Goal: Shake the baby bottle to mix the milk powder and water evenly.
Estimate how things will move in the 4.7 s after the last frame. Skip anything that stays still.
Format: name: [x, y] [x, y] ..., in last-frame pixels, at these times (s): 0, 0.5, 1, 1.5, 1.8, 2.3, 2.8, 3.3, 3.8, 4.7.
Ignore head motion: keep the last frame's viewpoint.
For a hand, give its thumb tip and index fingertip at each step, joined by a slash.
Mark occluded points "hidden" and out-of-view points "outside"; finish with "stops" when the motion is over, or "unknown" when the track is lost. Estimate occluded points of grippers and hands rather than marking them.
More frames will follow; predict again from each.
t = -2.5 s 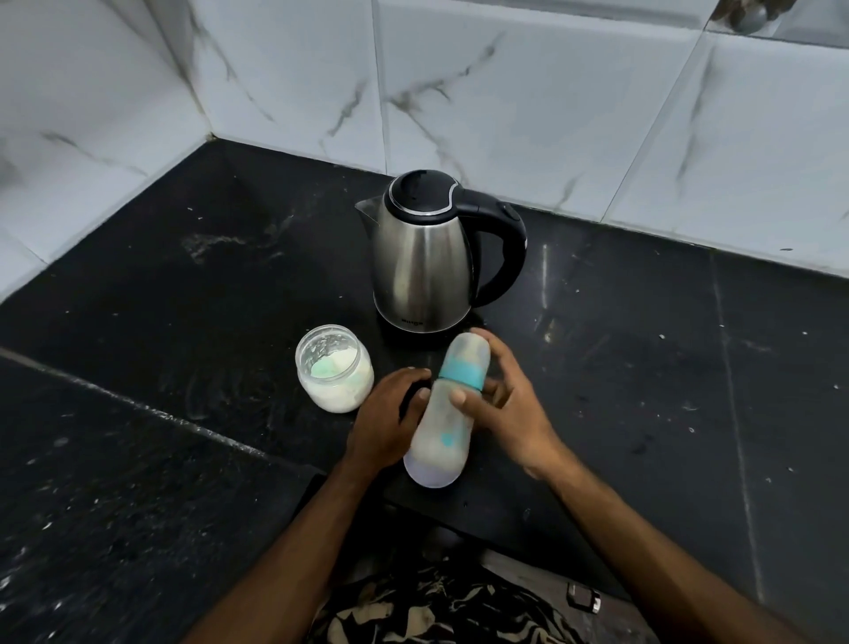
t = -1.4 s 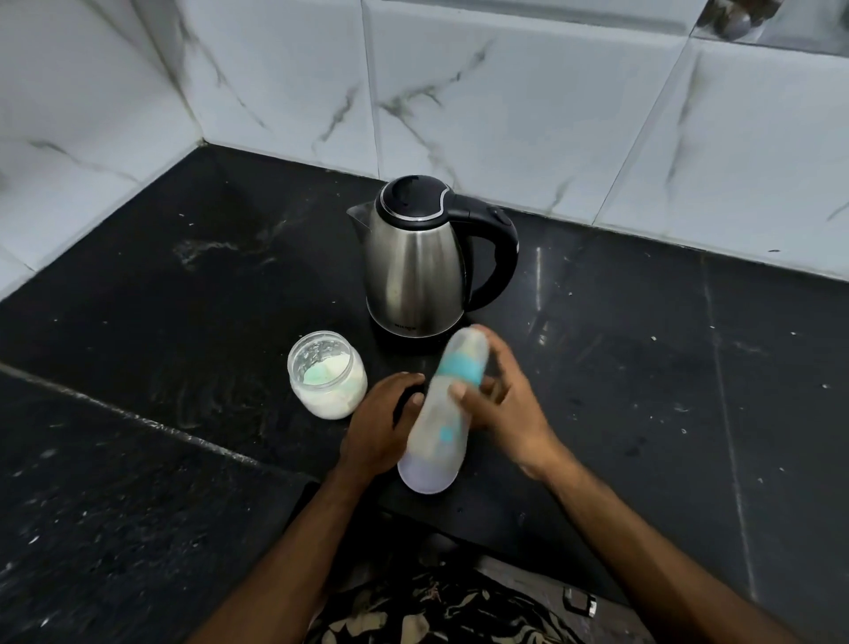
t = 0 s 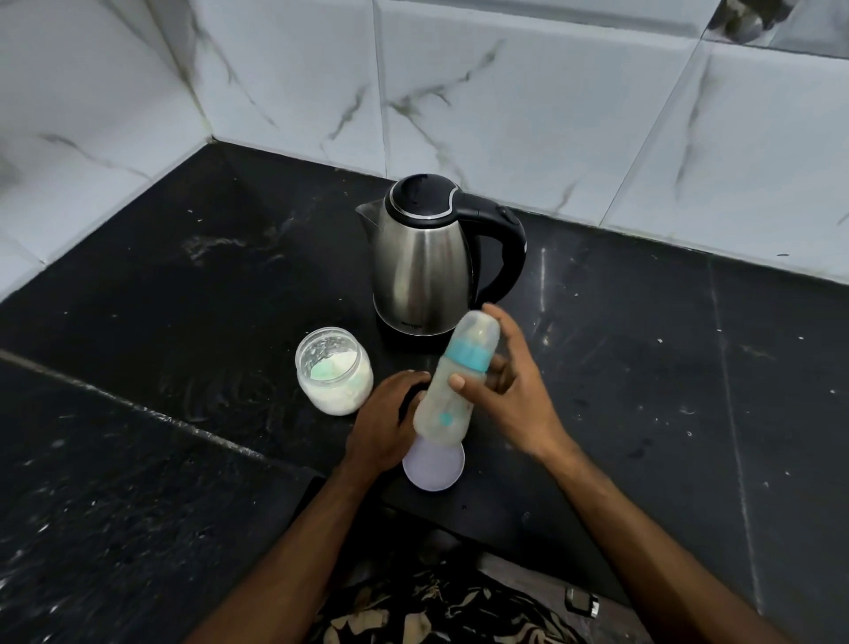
baby bottle with teal collar: [458, 378] [475, 354] [478, 354] [503, 328] [450, 389] [453, 378] [506, 335] [473, 365] [441, 410] [489, 352]
right hand: [450, 381]/[482, 309] [468, 362]/[503, 289] [473, 362]/[507, 289] [499, 319]/[544, 265] [445, 383]/[478, 316] [447, 374]/[479, 311] [509, 317]/[540, 290] [480, 347]/[507, 310] [433, 401]/[455, 339] [500, 334]/[521, 306]

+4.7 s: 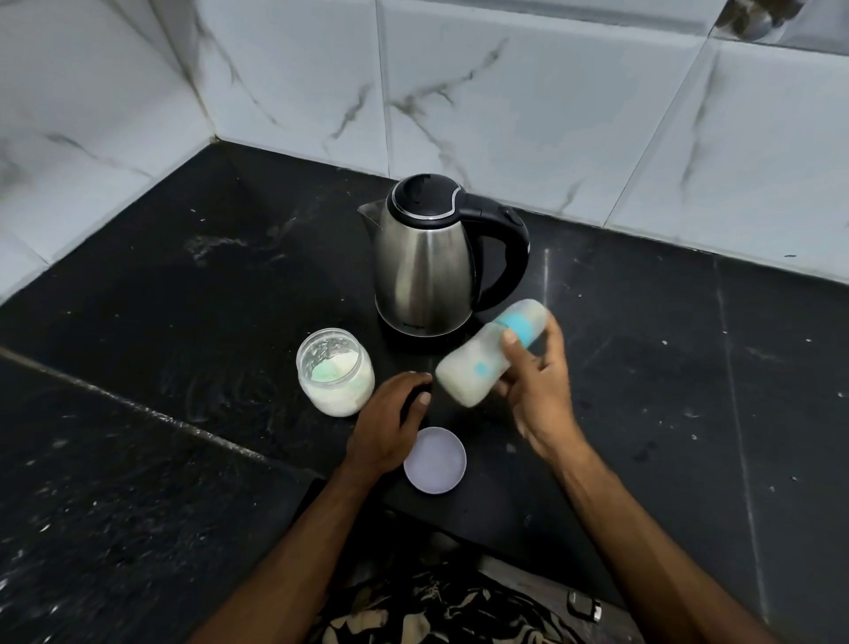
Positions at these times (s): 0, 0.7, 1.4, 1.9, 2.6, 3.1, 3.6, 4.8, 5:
baby bottle with teal collar: [492, 353] [469, 381] [450, 403] [486, 356] [470, 372] [504, 346] [460, 391] [466, 381] [506, 345]
right hand: [503, 335]/[525, 308] [471, 366]/[497, 318] [451, 393]/[470, 333] [495, 332]/[520, 304] [470, 353]/[500, 311] [513, 330]/[534, 306] [465, 373]/[488, 323] [472, 367]/[492, 319] [517, 330]/[532, 308]

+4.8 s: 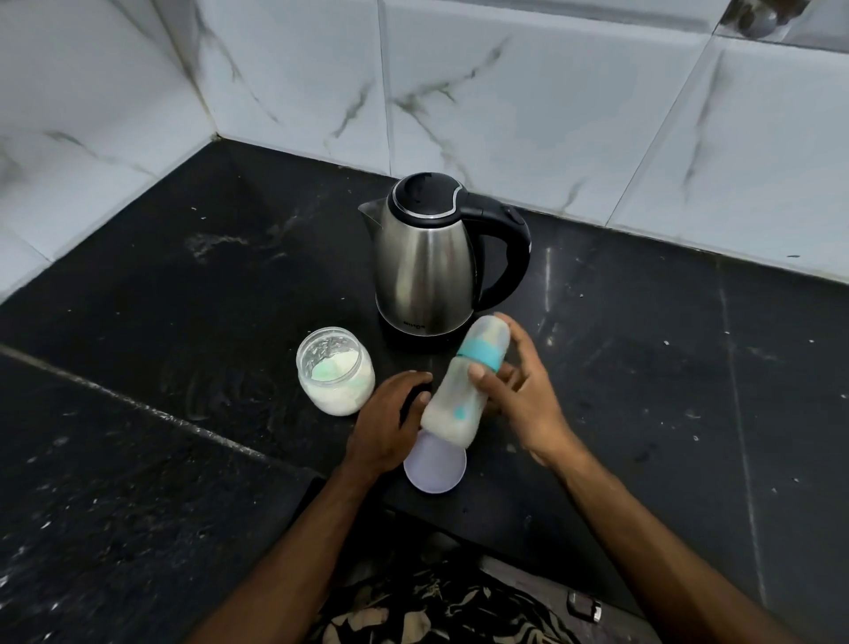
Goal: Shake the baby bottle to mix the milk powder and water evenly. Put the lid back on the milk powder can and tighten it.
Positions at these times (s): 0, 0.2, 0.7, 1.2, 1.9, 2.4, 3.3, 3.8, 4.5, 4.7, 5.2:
baby bottle with teal collar: [466, 381] [506, 344] [462, 385] [493, 355] [483, 368] [508, 345] [481, 335] [474, 331] stops
round lavender jar lid: [435, 465] [435, 465] [435, 465] [435, 465] [435, 465] [435, 465] [435, 465] [437, 462] [401, 438] [380, 440] [324, 362]
left hand: [424, 394]/[428, 379] [424, 393]/[426, 378] [426, 400]/[427, 379] [423, 395]/[425, 377] [423, 393]/[427, 378] [425, 393]/[428, 377] [425, 395]/[427, 377] [464, 468]/[444, 397] [411, 429]/[413, 404] [395, 423]/[402, 400] [323, 409]/[289, 380]
right hand: [472, 367]/[493, 318] [517, 330]/[533, 308] [467, 365]/[489, 321] [503, 329]/[528, 305] [484, 347]/[513, 311] [518, 332]/[535, 309] [464, 354]/[498, 279] [491, 374]/[532, 322] [410, 463]/[413, 391] [383, 473]/[393, 385] [358, 386]/[332, 311]

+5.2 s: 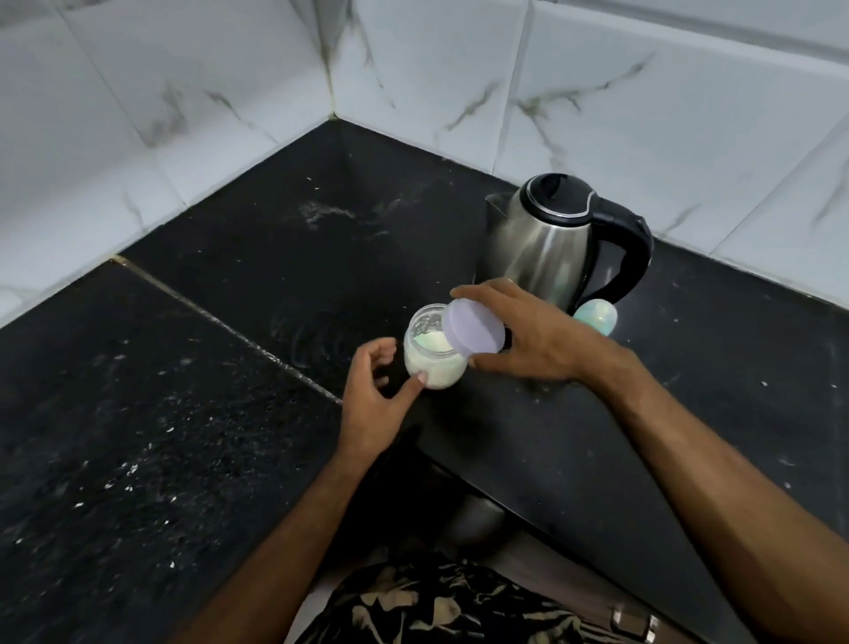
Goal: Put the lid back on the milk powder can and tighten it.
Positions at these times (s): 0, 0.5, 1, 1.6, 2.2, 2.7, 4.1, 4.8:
round lavender jar lid: [474, 328] [436, 328] [438, 324] [438, 328] [435, 325] [434, 327] [434, 325] [436, 332]
left hand: [426, 377]/[397, 345] [457, 369]/[423, 312] [454, 370]/[422, 312] [456, 370]/[418, 313] [456, 370]/[419, 313] [458, 371]/[422, 315] [457, 372]/[421, 310] [451, 374]/[416, 314]
right hand: [470, 361]/[455, 288] [440, 354]/[409, 296] [424, 356]/[429, 291] [432, 356]/[409, 286] [424, 354]/[419, 280] [415, 351]/[424, 292] [409, 359]/[422, 287] [432, 358]/[407, 301]

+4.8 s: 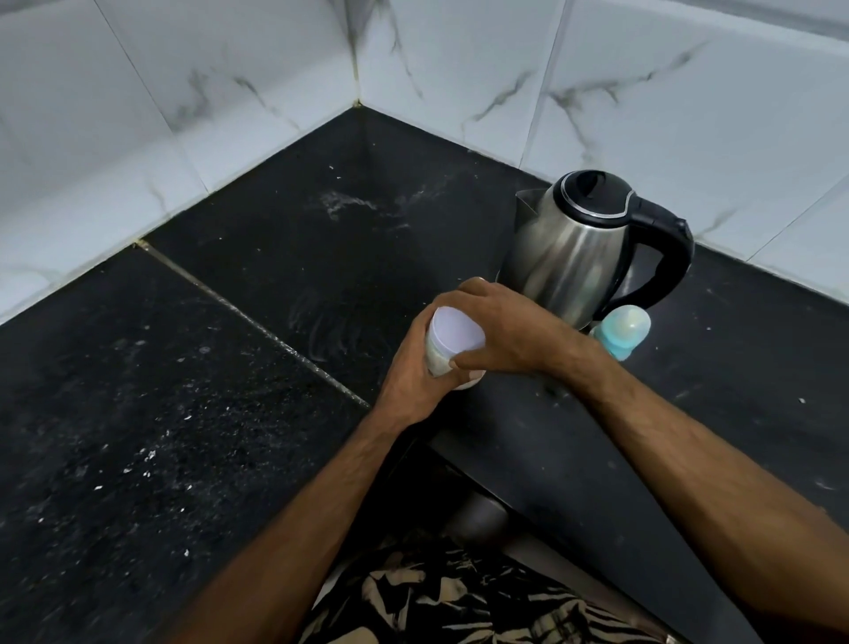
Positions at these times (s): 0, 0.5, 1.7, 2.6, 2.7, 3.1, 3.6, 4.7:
right hand: [454, 360]/[430, 299] [464, 353]/[438, 293] [455, 361]/[442, 289] [452, 359]/[441, 286] [443, 356]/[451, 281] [446, 361]/[450, 281] [450, 368]/[452, 282] [439, 371]/[456, 268]

